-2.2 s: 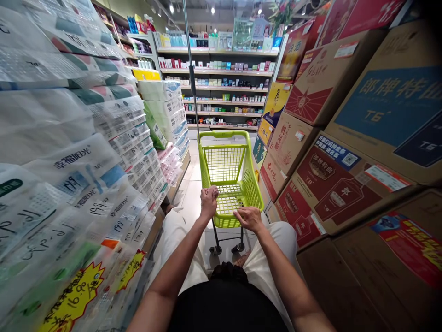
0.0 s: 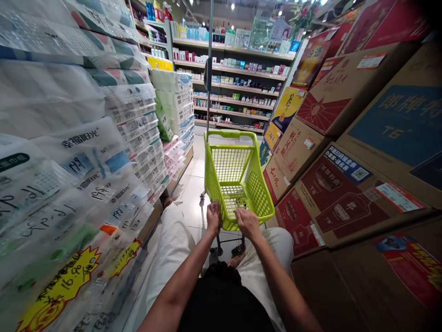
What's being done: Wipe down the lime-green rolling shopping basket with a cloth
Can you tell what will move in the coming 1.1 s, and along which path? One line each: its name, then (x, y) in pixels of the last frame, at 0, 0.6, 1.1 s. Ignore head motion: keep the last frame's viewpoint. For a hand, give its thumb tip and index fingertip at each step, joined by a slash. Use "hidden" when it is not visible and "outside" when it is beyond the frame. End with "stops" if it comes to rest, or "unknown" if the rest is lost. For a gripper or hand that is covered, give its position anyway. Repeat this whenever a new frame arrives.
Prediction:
small pinkish patterned cloth: (216, 209) (220, 203) (217, 194)
left hand: (218, 203)/(217, 204) (223, 202)/(222, 203) (220, 193)/(219, 196)

